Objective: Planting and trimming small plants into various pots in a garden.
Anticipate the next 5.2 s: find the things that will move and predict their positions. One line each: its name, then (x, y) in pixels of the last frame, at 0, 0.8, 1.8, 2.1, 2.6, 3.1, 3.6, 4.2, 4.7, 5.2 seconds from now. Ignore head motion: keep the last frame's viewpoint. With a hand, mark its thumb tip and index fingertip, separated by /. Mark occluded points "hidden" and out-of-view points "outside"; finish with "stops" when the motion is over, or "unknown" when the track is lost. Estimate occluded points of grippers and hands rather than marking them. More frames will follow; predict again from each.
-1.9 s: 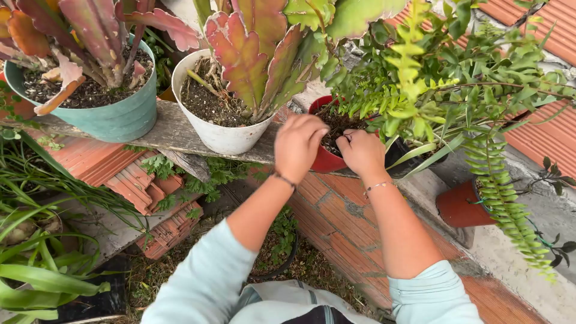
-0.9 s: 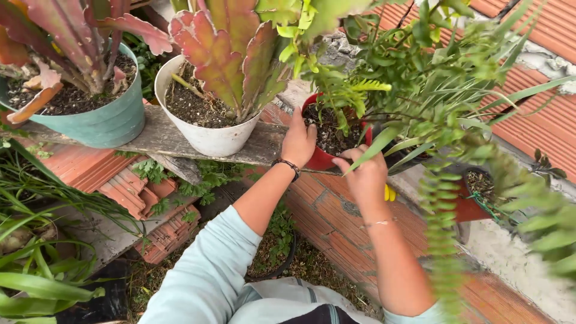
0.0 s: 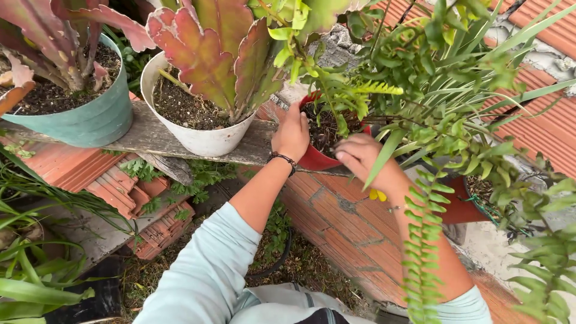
right hand: (338, 156)/(334, 149) (357, 161)/(341, 151) (359, 160)/(361, 146) (357, 153)/(360, 152) (376, 130)/(371, 138) (424, 140)/(401, 134) (457, 185)/(454, 189) (345, 147)/(340, 136) (334, 134)/(333, 127) (331, 140)/(329, 132)

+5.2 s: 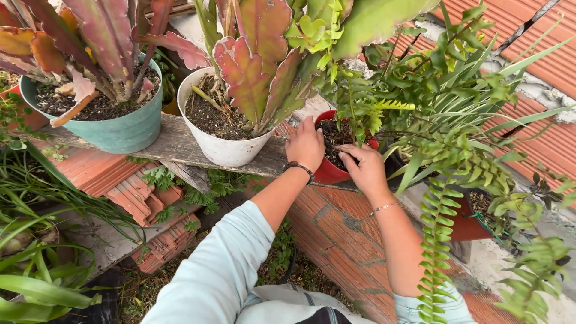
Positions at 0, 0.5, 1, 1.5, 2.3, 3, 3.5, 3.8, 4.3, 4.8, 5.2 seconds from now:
red plastic pot with fern: (341, 148) (338, 152) (339, 154) (341, 153) (340, 152) (341, 154) (342, 155) (341, 154) (342, 157) (343, 157) (345, 161)
left hand: (319, 131)/(311, 118) (331, 142)/(331, 139) (332, 142)/(332, 139) (337, 148)/(336, 143) (308, 148)/(301, 133) (324, 159)/(327, 133) (325, 159)/(328, 137) (327, 159)/(328, 140) (326, 161)/(326, 141) (326, 159)/(323, 137) (329, 167)/(324, 141)
right hand: (342, 156)/(340, 149) (345, 156)/(340, 146) (343, 157)/(340, 147) (344, 156)/(344, 150) (344, 161)/(345, 157) (375, 160)/(373, 157) (349, 174)/(353, 171) (360, 167)/(359, 168) (374, 167)/(375, 166) (371, 178)/(371, 174) (320, 245)/(318, 242)

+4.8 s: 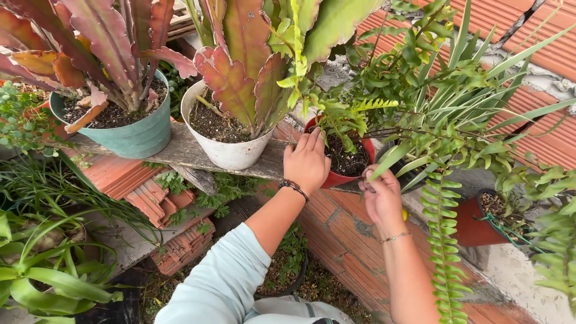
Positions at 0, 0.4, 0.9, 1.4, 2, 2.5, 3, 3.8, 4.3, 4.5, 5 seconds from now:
left hand: (323, 156)/(320, 134) (327, 164)/(321, 138) (311, 148)/(314, 124) (320, 144)/(313, 116) (321, 144)/(315, 119) (324, 144)/(318, 121) (322, 143)/(316, 123) (322, 144)/(317, 123) (323, 144)/(320, 127) (323, 145)/(319, 122) (327, 144)/(325, 121)
right hand: (371, 173)/(371, 170) (326, 243)/(324, 240) (345, 175)/(358, 167) (364, 172)/(368, 166) (369, 150)/(385, 141) (357, 150)/(363, 147) (355, 154)/(356, 144) (344, 152)/(347, 149) (346, 153)/(352, 147) (343, 160)/(353, 153) (330, 159)/(344, 155)

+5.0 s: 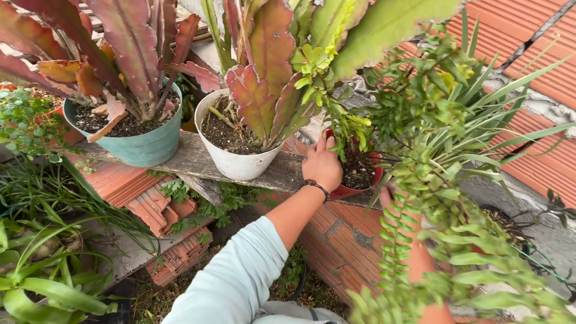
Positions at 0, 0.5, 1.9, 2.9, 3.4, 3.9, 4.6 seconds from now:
red plastic pot with fern: (354, 167) (342, 161) (326, 168) stops
left hand: (332, 160)/(331, 138) (332, 163)/(312, 139) (300, 144)/(303, 135) (305, 146)/(308, 142) stops
right hand: (335, 174)/(348, 172) (339, 177)/(352, 173) (357, 171)/(356, 165) (357, 174)/(361, 171) (351, 179)/(356, 173) (395, 215)/(384, 196) (353, 170)/(361, 168)

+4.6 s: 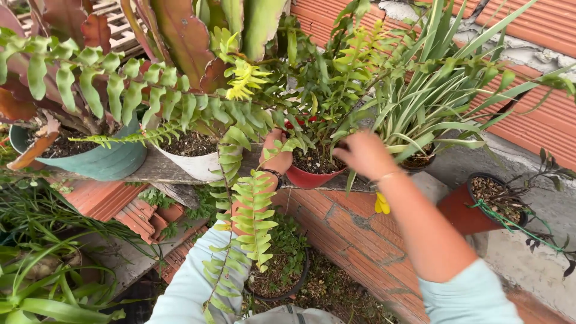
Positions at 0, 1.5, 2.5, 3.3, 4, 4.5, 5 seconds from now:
left hand: (284, 134)/(284, 129) (283, 133)/(280, 127) (279, 133)/(279, 130) (296, 161)/(289, 154) (326, 136)/(324, 131) (314, 147)/(312, 145) (309, 155)/(311, 151)
right hand: (335, 153)/(343, 150) (335, 162)/(332, 150) (328, 164)/(334, 161) (306, 131)/(308, 123) (325, 177)/(325, 171) (327, 150)/(324, 135) (324, 146)/(323, 134)

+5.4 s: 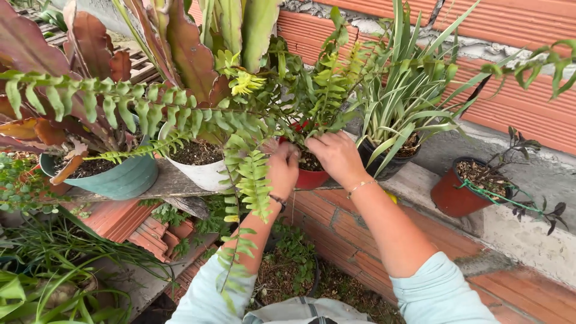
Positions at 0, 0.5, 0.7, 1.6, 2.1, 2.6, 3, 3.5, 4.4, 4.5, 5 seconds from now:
red plastic pot with fern: (310, 158) (310, 158) (310, 158) (318, 157) (328, 151) (329, 150) (327, 152) stops
left hand: (295, 152)/(295, 150) (297, 146)/(295, 144) (298, 157)/(299, 155) (315, 152)/(303, 144) (317, 146)/(304, 146) stops
right hand: (316, 150)/(310, 144) (317, 155)/(310, 144) (331, 151)/(317, 142) (342, 136)/(341, 131) (328, 136)/(327, 128) (328, 130)/(327, 123) (327, 129)/(326, 126) (332, 124)/(329, 134) (346, 146)/(347, 149) (356, 146)/(355, 152) (402, 253)/(402, 255)

